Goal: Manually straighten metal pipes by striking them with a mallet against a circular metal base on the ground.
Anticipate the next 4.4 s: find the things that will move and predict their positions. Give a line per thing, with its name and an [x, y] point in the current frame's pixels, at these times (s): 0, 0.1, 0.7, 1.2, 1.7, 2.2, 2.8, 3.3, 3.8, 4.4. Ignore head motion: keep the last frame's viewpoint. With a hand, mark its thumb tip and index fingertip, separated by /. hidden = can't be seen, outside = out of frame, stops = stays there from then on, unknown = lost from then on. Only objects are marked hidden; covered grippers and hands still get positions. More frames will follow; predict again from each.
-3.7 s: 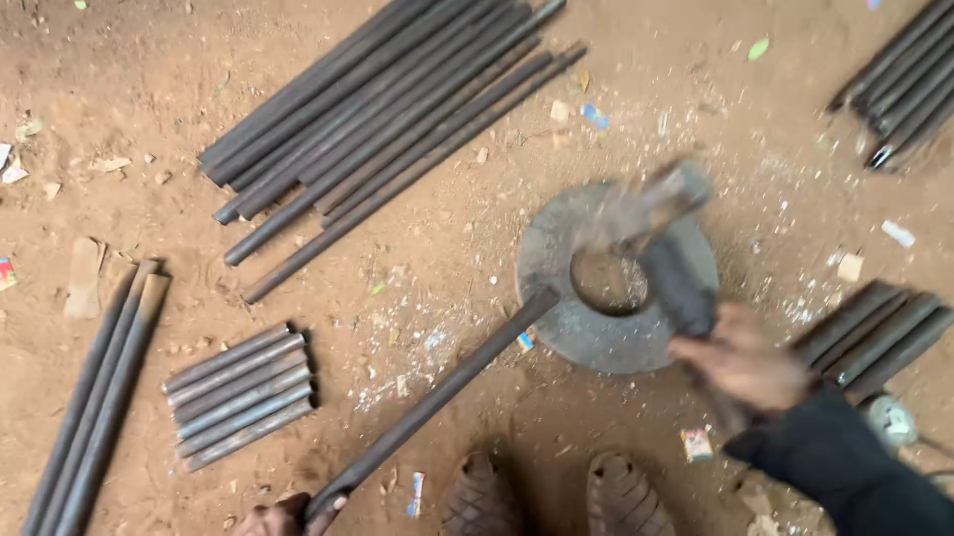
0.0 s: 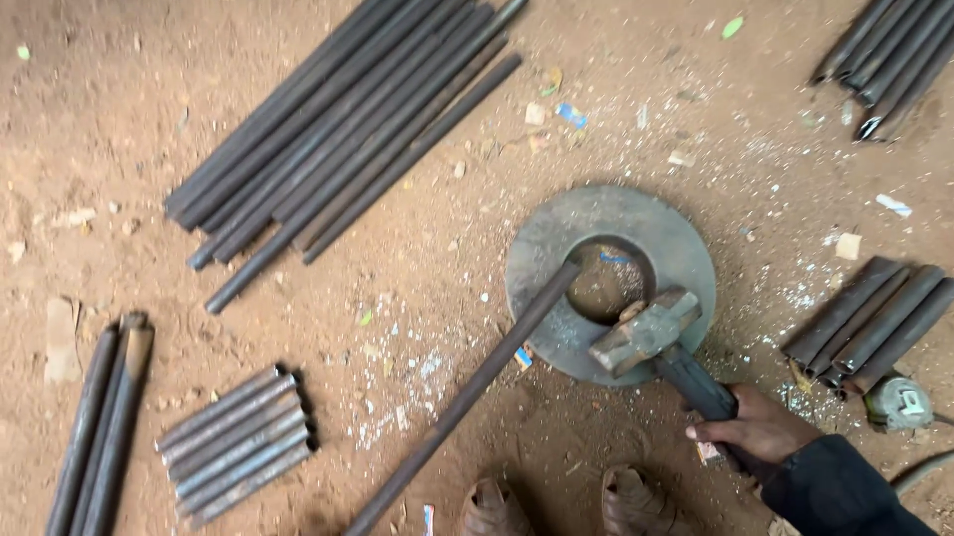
sledge hammer with black handle: [678, 365] [676, 367] [678, 367] [679, 360] [681, 356] [675, 357] [688, 358] [797, 223] [716, 260] [636, 284]
long rusty metal pipe: hidden hidden [424, 441] [417, 447] [407, 472] [408, 469] [401, 453] [331, 487] [348, 466] [316, 481]
right hand: [686, 429]/[694, 414] [682, 430]/[693, 417] [688, 434]/[693, 418] [683, 428]/[690, 416] [682, 423]/[689, 409] [678, 423]/[685, 410] [694, 426]/[690, 410] [724, 332]/[736, 308] [701, 355]/[702, 307] [648, 368]/[649, 330]

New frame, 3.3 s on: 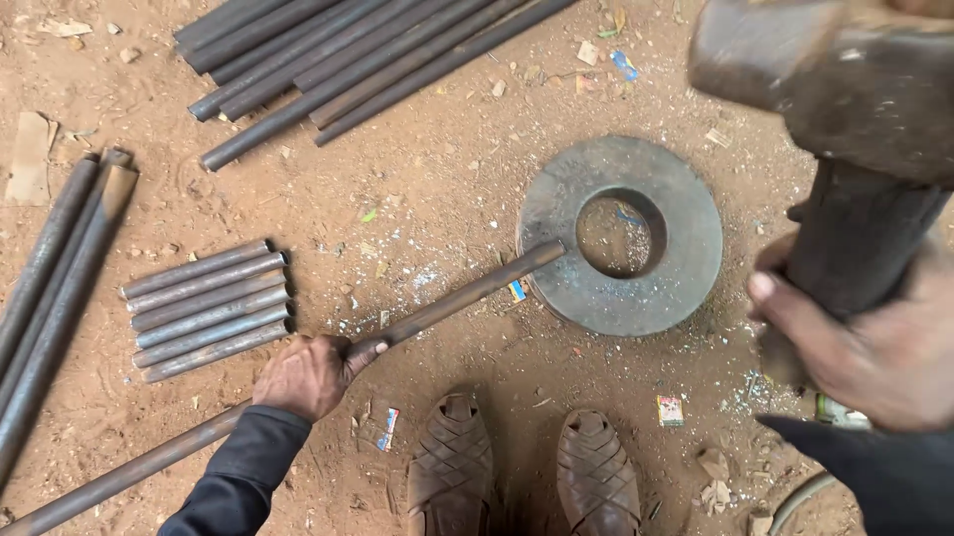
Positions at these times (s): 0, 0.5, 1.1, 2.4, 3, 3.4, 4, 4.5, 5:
sledge hammer with black handle: [857, 194] [758, 224] [654, 237] [642, 245] [623, 264] [883, 143] [653, 225] [629, 268] [634, 257]
long rusty metal pipe: [298, 381] [318, 363] [286, 371] [299, 383] [299, 380] [302, 384] [301, 390] [291, 401] [297, 390]
left hand: [373, 354]/[341, 353] [369, 347]/[325, 350] [363, 354]/[334, 352] [361, 368]/[323, 382] [353, 358]/[326, 368] [350, 369]/[325, 368] [357, 370]/[322, 382] stops
right hand: [745, 292]/[761, 271] [709, 313]/[719, 269] [643, 322]/[649, 286] [620, 315]/[619, 303] [616, 331]/[620, 310] [786, 268]/[792, 250] [638, 316]/[636, 279] [618, 331]/[621, 314] [616, 333]/[620, 305]

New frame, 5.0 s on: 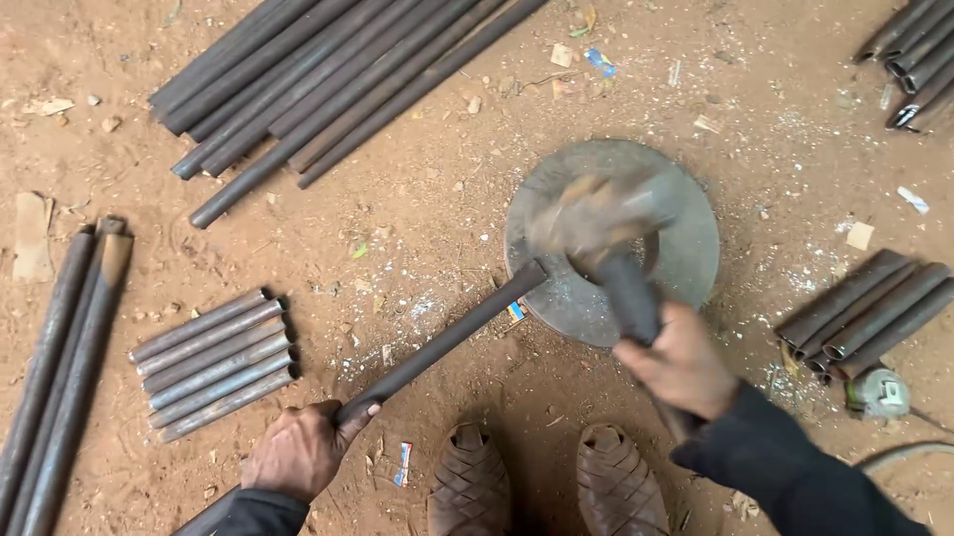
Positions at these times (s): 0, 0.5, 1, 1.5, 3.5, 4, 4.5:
sledge hammer with black handle: [623, 275] [655, 336] [780, 329] [780, 329] hidden hidden [624, 308]
long rusty metal pipe: [313, 435] [281, 446] [314, 433] [352, 417] [347, 367] [333, 371] [321, 381]
left hand: [368, 413]/[341, 429] [349, 430]/[308, 435] unknown
right hand: [623, 349]/[625, 319] [656, 396]/[662, 384] [515, 336]/[522, 255] [488, 360]/[479, 325] unknown

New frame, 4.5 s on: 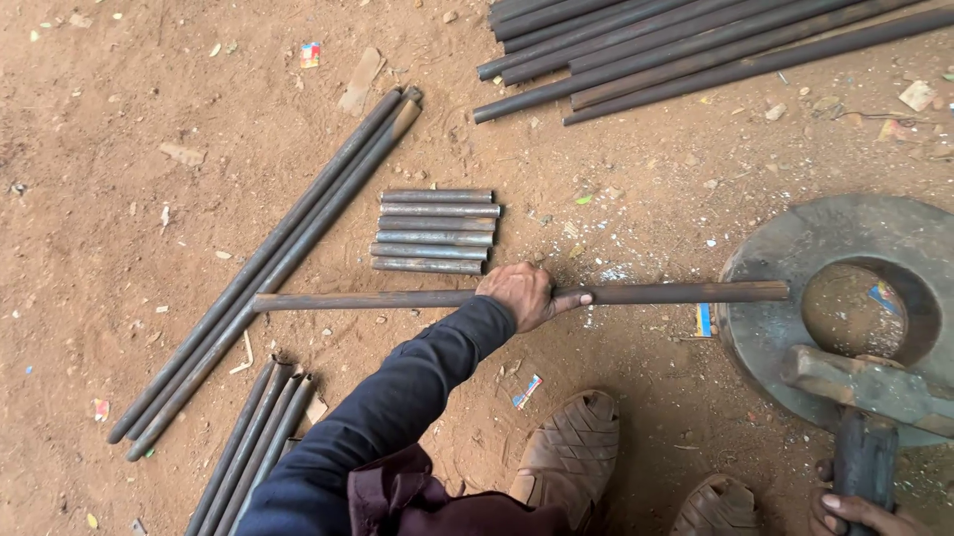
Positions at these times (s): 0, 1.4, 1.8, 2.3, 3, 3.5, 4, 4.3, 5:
sledge hammer with black handle: [868, 429] [866, 396] [863, 400] outside outside outside outside outside outside
long rusty metal pipe: [522, 296] [522, 297] [528, 296] [502, 292] [505, 310] [516, 312] [511, 313] [509, 313] [503, 313]
left hand: [585, 303]/[535, 300] [582, 301]/[533, 299] [583, 301]/[535, 294] [610, 295]/[555, 289] [612, 321]/[544, 320] [601, 330]/[548, 325] [610, 323]/[557, 315] [607, 327]/[557, 315] [589, 322]/[554, 311]
right hand: [909, 506]/[888, 492] [832, 448]/[815, 433] [835, 446]/[840, 469] outside outside [934, 486]/outside outside [923, 448]/[926, 436] [879, 513]/[899, 521]

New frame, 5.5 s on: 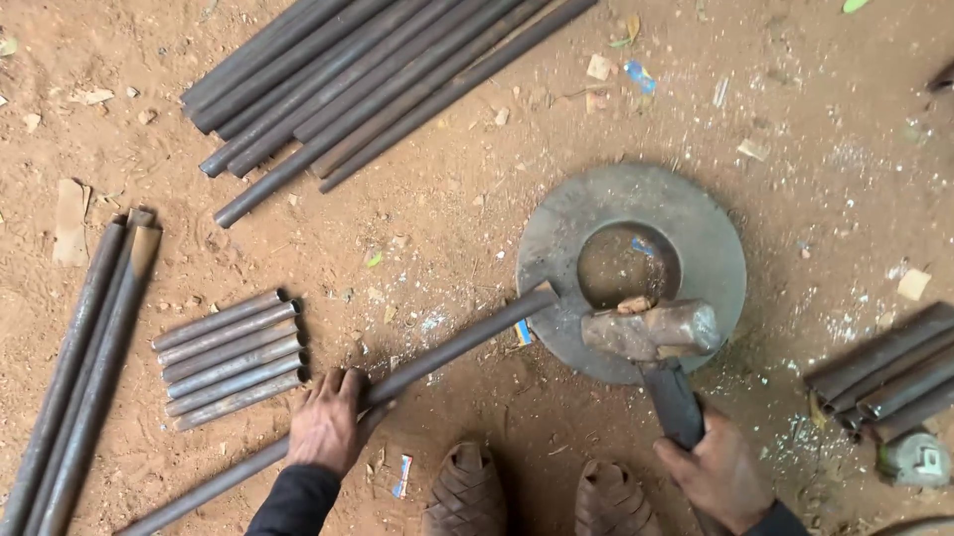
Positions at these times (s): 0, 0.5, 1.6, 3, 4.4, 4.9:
sledge hammer with black handle: [665, 372] [666, 376] [640, 269] [682, 338] [708, 331] [708, 331]
long rusty metal pipe: [335, 417] [278, 444] [274, 440] [284, 444] hidden outside
left hand: [383, 406]/[358, 372] [382, 390]/[353, 381] [388, 377]/[353, 375] [397, 403]/[363, 397] unknown
right hand: [656, 444]/[664, 418] [657, 443]/[672, 419] [679, 361]/[682, 341] [676, 407]/[680, 396] unknown

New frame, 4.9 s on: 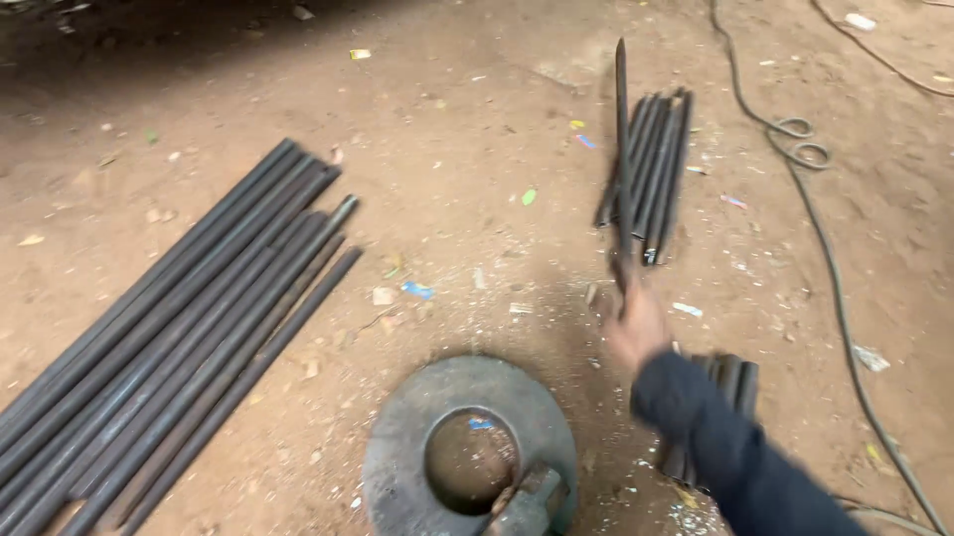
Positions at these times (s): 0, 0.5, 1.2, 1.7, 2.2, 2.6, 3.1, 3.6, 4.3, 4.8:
sledge hammer with black handle: [525, 509] [525, 509] [525, 509] [525, 509] [525, 509] [525, 509] [525, 509] outside outside hidden
long rusty metal pipe: [625, 223] [449, 446] stops
shorter dark metal pipe: [246, 387] [246, 387] [214, 375] [229, 371] [276, 378] outside outside outside outside outside
right hand: [598, 298]/[617, 258] [542, 534]/[542, 450] [555, 498]/[549, 447] [583, 479]/[571, 464] [555, 482]/[548, 457] outside/[518, 457] outside/[510, 479] outside/[527, 478] outside unknown

